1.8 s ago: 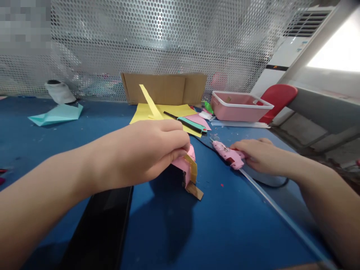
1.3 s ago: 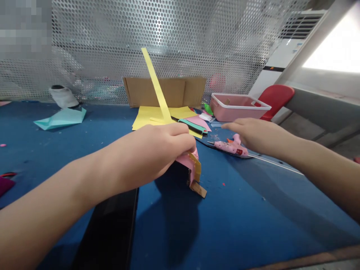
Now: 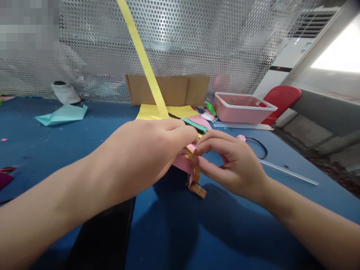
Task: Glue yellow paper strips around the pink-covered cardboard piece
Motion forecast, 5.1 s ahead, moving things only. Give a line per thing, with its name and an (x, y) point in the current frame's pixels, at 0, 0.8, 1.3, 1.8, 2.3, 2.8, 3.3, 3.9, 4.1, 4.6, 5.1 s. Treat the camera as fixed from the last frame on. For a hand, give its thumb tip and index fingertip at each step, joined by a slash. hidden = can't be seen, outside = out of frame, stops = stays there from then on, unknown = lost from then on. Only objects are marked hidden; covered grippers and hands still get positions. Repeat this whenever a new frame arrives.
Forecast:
pink-covered cardboard piece: (184, 164) (186, 167) (187, 167) (188, 168) (186, 170) (183, 170) stops
long yellow paper strip: (149, 75) (146, 98) (150, 101) (156, 110) (158, 113) (151, 112) (152, 98) (157, 98) (155, 97) (155, 103) (159, 100)
left hand: (178, 147)/(187, 150) (178, 154)/(177, 161) (181, 157)/(177, 164) (183, 159)/(175, 166) (184, 161)/(179, 167) (181, 158)/(182, 172) (183, 160)/(182, 166) (179, 158)/(179, 172) (178, 156)/(181, 166) (180, 156)/(182, 164) (182, 160)/(180, 169)
right hand: (197, 157)/(197, 160) (195, 158)/(195, 162) (195, 159)/(195, 162) (194, 160)/(194, 164) (193, 161)/(190, 163) (193, 162)/(187, 161) (191, 163)/(189, 163) (190, 163)/(186, 164) (190, 164)/(187, 164) (189, 163)/(190, 165) (188, 161)/(188, 163)

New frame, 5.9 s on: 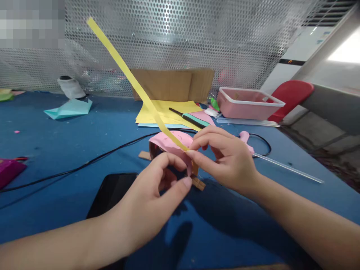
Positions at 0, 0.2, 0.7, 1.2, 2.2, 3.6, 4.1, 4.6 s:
pink-covered cardboard piece: (172, 147) (175, 147) (179, 139) (185, 135) (179, 128) (180, 130) stops
long yellow paper strip: (141, 93) (144, 90) (190, 107) (213, 125) (222, 130) (230, 118) (229, 123) (218, 125)
left hand: (190, 173)/(184, 172) (192, 166)/(186, 154) (197, 148)/(196, 147) (196, 151)/(201, 139) (183, 161)/(183, 158) (188, 163)/(185, 156) (188, 165)/(185, 154) (184, 164)/(182, 157)
right hand: (191, 151)/(194, 156) (191, 152)/(193, 157) (200, 145)/(208, 152) (199, 148)/(206, 158) (190, 160)/(194, 166) (195, 148)/(191, 154) (198, 149)/(193, 155) (195, 150)/(187, 156)

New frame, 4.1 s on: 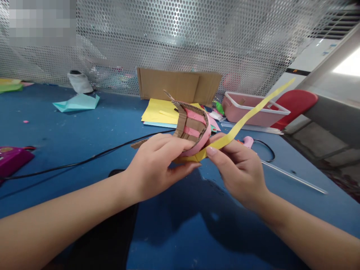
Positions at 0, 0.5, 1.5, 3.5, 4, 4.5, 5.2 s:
pink-covered cardboard piece: (192, 130) (191, 131) (189, 128) (173, 125) (169, 127) (172, 132) (175, 135)
long yellow paper strip: (241, 124) (230, 126) (226, 133) (189, 135) (187, 139) (190, 142) (194, 146)
pink hot glue gun: (248, 143) (248, 143) (248, 143) (241, 149) (242, 154) (246, 164) (226, 179)
left hand: (197, 163)/(195, 152) (193, 161)/(192, 154) (196, 162)/(192, 157) (175, 147)/(171, 144) (171, 152)/(168, 148) (173, 156)/(172, 153) (176, 159)/(177, 157)
right hand: (208, 147)/(203, 154) (205, 149)/(197, 154) (195, 163)/(187, 158) (246, 147)/(233, 141) unknown

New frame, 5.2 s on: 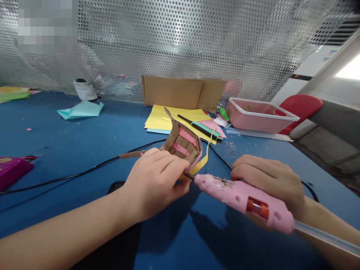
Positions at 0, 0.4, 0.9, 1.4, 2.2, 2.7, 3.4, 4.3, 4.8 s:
pink-covered cardboard piece: (183, 146) (184, 145) (184, 145) (183, 144) (181, 141) (199, 146) (206, 162) (199, 166) (199, 165)
long yellow paper strip: (205, 159) (205, 159) (204, 159) (205, 157) (202, 153) (229, 126) (274, 150) (230, 151) (231, 149)
pink hot glue gun: (245, 200) (246, 202) (250, 200) (253, 202) (288, 214) hidden (289, 242) (280, 236) (279, 233)
left hand: (185, 174)/(186, 171) (185, 173)/(185, 172) (185, 174)/(185, 171) (185, 173)/(184, 172) (186, 168)/(180, 164) (196, 138)/(188, 139) (195, 147)/(190, 153) (200, 154)/(191, 157) (198, 153)/(189, 157)
right hand: (240, 184)/(236, 185) (244, 183)/(241, 188) (246, 181)/(245, 188) (250, 184)/(248, 189) unknown

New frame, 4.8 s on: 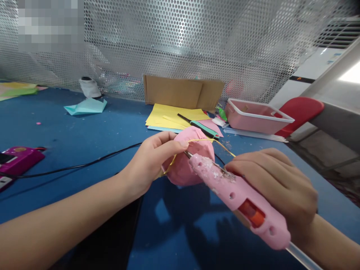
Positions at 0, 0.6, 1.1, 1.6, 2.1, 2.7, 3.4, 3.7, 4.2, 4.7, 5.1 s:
pink-covered cardboard piece: (190, 154) (192, 155) (192, 156) (191, 155) (192, 154) (178, 138) (177, 131) (192, 146) (201, 156) (201, 160) (201, 161)
long yellow paper strip: (217, 142) (217, 140) (218, 141) (218, 140) (218, 138) (203, 126) (191, 143) (203, 160) (257, 152) (263, 160) (260, 160)
pink hot glue gun: (239, 197) (245, 193) (250, 192) (256, 191) (258, 189) (292, 122) (246, 152) stops
left hand: (189, 144)/(182, 148) (190, 141)/(181, 148) (192, 142)/(183, 148) (190, 143)/(179, 149) (191, 145)/(183, 149) (180, 139)/(171, 141) (180, 155)/(173, 153) (191, 173)/(186, 167) (199, 190)/(195, 182) (199, 194)/(199, 182) (201, 196)/(204, 176)
right hand: (228, 186)/(232, 178) (233, 184)/(233, 178) (237, 183)/(241, 182) (239, 177)/(246, 183) (237, 179)/(243, 176) (275, 130)/(279, 119) (255, 151)/(237, 155) (223, 169)/(217, 167) (221, 185)/(214, 191) (220, 186)/(212, 190) (218, 185)/(211, 191)

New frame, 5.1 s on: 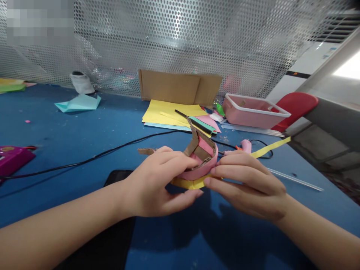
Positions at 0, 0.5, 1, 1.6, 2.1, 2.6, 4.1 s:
long yellow paper strip: (259, 154) (259, 158) (264, 156) (214, 180) (248, 162) (273, 152) (268, 149)
left hand: (199, 192)/(202, 171) (199, 190)/(197, 180) (198, 187)/(191, 181) (197, 187)/(192, 175) (196, 189)/(192, 176) (195, 190)/(191, 179) (194, 183)/(194, 173)
right hand: (216, 181)/(209, 186) (210, 183)/(209, 192) (205, 180)/(212, 186) (226, 178)/(216, 185) (216, 175)/(221, 185) (218, 174)/(223, 180) (231, 172)/(226, 181)

